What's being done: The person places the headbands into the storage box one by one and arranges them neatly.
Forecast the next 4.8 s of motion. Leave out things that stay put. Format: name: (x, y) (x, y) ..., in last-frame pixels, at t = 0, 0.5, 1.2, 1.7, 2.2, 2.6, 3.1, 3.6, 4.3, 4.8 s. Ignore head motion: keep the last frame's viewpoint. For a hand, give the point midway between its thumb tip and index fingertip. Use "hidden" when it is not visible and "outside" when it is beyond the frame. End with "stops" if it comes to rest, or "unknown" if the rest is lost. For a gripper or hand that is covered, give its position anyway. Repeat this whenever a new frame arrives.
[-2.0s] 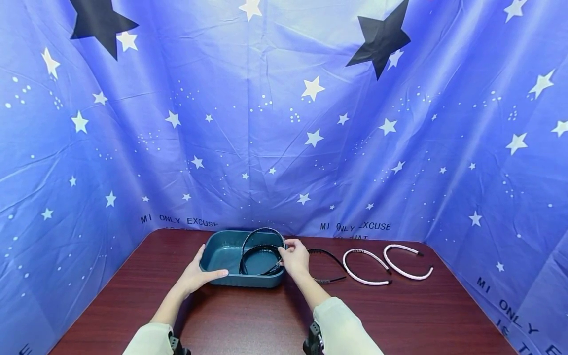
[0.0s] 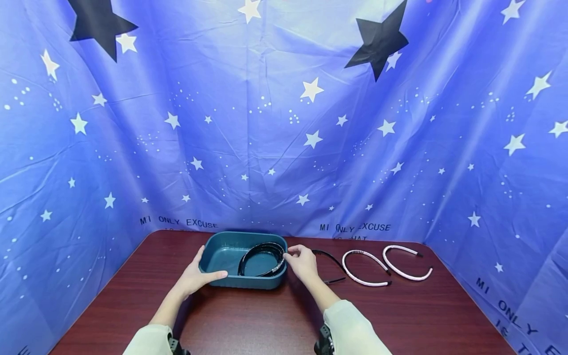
black toothed headband: (321, 266) (321, 266) (321, 266) (321, 266) (321, 266) (321, 266) (319, 262) (314, 258) (310, 253) (299, 250)
right hand: (290, 255) (301, 260) (320, 273) (324, 284) (320, 286) (319, 284) (316, 280) (310, 276) (308, 268) (294, 266)

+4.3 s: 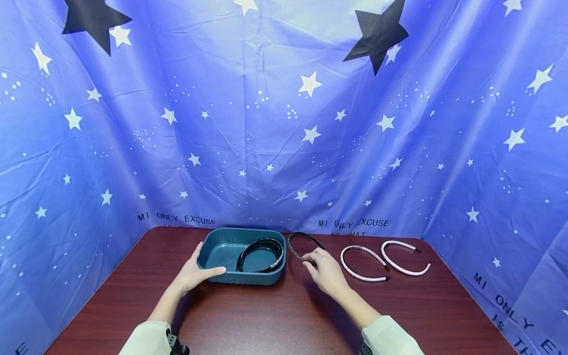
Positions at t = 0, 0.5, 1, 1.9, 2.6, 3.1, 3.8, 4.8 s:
black toothed headband: (308, 249) (297, 247) (278, 245) (260, 246) (261, 245) (261, 246) (261, 250) (261, 254)
right hand: (307, 264) (293, 262) (270, 262) (248, 260) (247, 257) (248, 256) (247, 258) (244, 264)

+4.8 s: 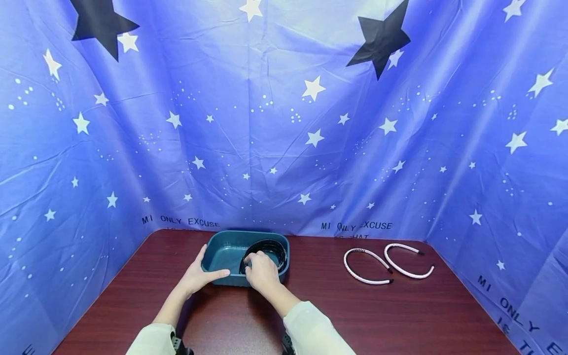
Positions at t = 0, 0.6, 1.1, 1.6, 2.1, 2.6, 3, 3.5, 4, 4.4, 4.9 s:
right hand: (248, 267) (253, 262) (267, 254) (280, 249) (294, 249) (316, 250) (336, 252) (367, 256) (399, 262) (410, 271) (413, 273)

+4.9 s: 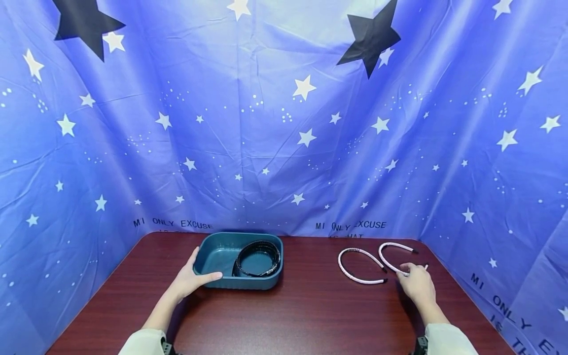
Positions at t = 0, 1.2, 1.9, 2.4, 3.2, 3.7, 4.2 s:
white headband with black tips: (402, 259) (403, 258) (404, 263) (408, 266) (403, 259) (397, 254) (383, 252)
right hand: (407, 272) (405, 272) (401, 276) (402, 276) (397, 268) (391, 264) (376, 262)

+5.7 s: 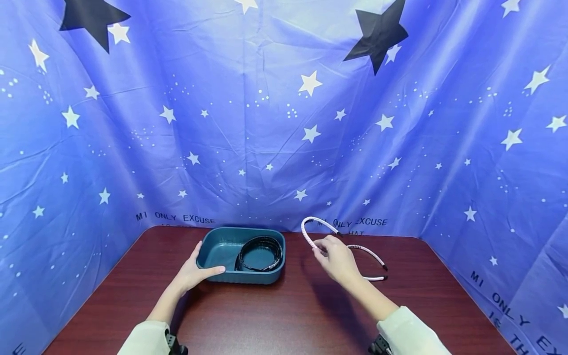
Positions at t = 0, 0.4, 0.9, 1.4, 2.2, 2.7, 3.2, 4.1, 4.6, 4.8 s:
white headband with black tips: (323, 236) (320, 237) (312, 237) (304, 231) (275, 235) (265, 242) (265, 250) stops
right hand: (318, 249) (317, 248) (315, 240) (317, 224) (295, 223) (287, 231) (287, 238) (287, 249) (286, 244) (283, 242)

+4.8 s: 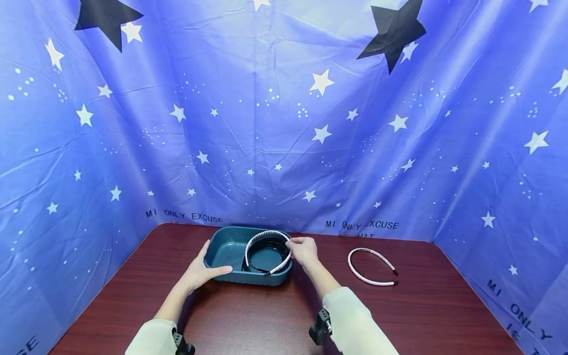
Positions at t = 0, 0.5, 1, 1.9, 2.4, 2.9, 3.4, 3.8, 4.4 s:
white headband with black tips: (372, 266) (372, 266) (372, 266) (372, 266) (369, 269) (368, 271) (364, 271) (355, 269) (352, 261)
right hand: (291, 244) (292, 242) (320, 244) (395, 264) (395, 271) (393, 270) (390, 274) (382, 273) (378, 260)

